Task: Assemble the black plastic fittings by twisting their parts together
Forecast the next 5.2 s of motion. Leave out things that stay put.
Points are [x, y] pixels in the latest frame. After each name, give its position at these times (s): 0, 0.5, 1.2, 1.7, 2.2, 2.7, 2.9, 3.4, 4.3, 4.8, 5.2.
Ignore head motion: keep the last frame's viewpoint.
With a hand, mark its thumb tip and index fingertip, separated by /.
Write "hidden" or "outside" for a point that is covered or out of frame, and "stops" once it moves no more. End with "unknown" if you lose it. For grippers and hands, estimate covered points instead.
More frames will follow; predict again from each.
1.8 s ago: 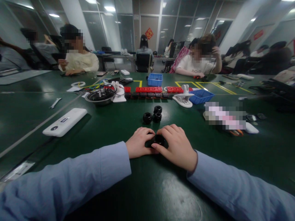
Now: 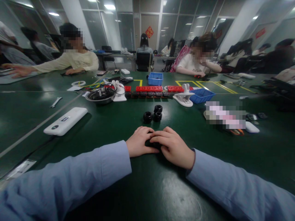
left hand: [159, 152]/[157, 140] [159, 152]/[157, 140] [159, 152]/[157, 138] [157, 149]/[157, 138] [154, 148]/[156, 139] [154, 148]/[157, 138] [155, 149]/[157, 138] [157, 150]/[157, 139] stops
right hand: [163, 144]/[150, 143] [160, 142]/[154, 148] [160, 139]/[154, 132] [152, 144]/[156, 135] [153, 144]/[155, 136] [156, 145]/[153, 138] [158, 146]/[152, 138] [161, 147]/[152, 140] [161, 141]/[152, 144] [154, 143]/[155, 132] [154, 142]/[155, 134]

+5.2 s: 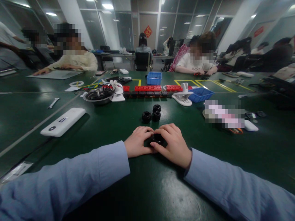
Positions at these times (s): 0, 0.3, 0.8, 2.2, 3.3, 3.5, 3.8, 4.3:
black plastic threaded fitting: [156, 140] [155, 141] [150, 142] [154, 138] [152, 141] [151, 142] stops
right hand: [152, 142]/[154, 134] [153, 142]/[152, 135] [157, 143]/[148, 136] [153, 139]/[154, 131] [154, 143]/[149, 134] [156, 145]/[146, 136] [160, 143]/[148, 141] [159, 141]/[150, 144]

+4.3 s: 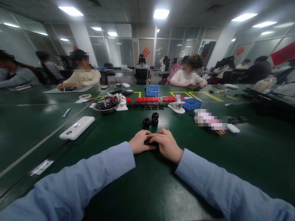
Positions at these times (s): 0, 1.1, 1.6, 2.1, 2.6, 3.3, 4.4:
right hand: [158, 141]/[150, 143] [153, 143]/[152, 136] [155, 144]/[149, 137] [156, 145]/[148, 139] [159, 142]/[150, 141] [150, 143]/[153, 132] [153, 143]/[152, 137]

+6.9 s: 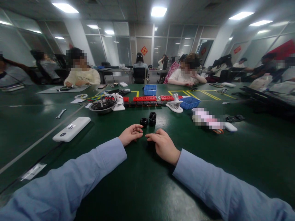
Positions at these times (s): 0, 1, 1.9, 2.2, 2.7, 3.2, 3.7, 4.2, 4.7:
black plastic threaded fitting: hidden [151, 140] [147, 143] [146, 144] [149, 142] [151, 141] [151, 142] [149, 143] [147, 144]
left hand: [144, 134]/[142, 129] [151, 147]/[149, 139] [152, 150]/[149, 143] stops
right hand: [156, 140]/[147, 141] [148, 143]/[152, 137] [157, 144]/[148, 145] [155, 143]/[149, 148] [153, 142]/[149, 137] [147, 144]/[151, 137] [149, 144]/[149, 138] [151, 146]/[147, 140] [155, 145]/[147, 142]

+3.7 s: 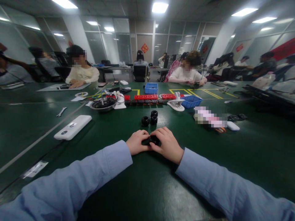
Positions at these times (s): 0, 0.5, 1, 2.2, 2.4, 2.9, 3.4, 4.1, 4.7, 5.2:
black plastic threaded fitting: [153, 141] [151, 142] [149, 142] [153, 140] [152, 140] [150, 141] [149, 142] [147, 142] [147, 142] [152, 140]
right hand: [151, 143]/[151, 137] [153, 145]/[149, 139] [157, 144]/[149, 141] [148, 143]/[151, 135] [149, 142]/[150, 135] [152, 143]/[148, 137] [154, 145]/[147, 139] [156, 142]/[150, 146] [153, 141]/[152, 149] [154, 138]/[152, 129]

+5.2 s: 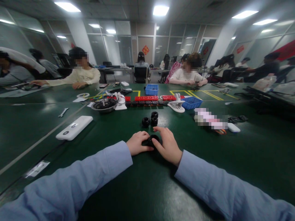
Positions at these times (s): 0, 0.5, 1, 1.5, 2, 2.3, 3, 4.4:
right hand: [154, 139]/[152, 130] [149, 144]/[153, 136] [151, 145]/[149, 138] [153, 146]/[148, 139] [157, 143]/[148, 143] [154, 142]/[149, 144] [157, 138]/[153, 135] [155, 145]/[147, 140]

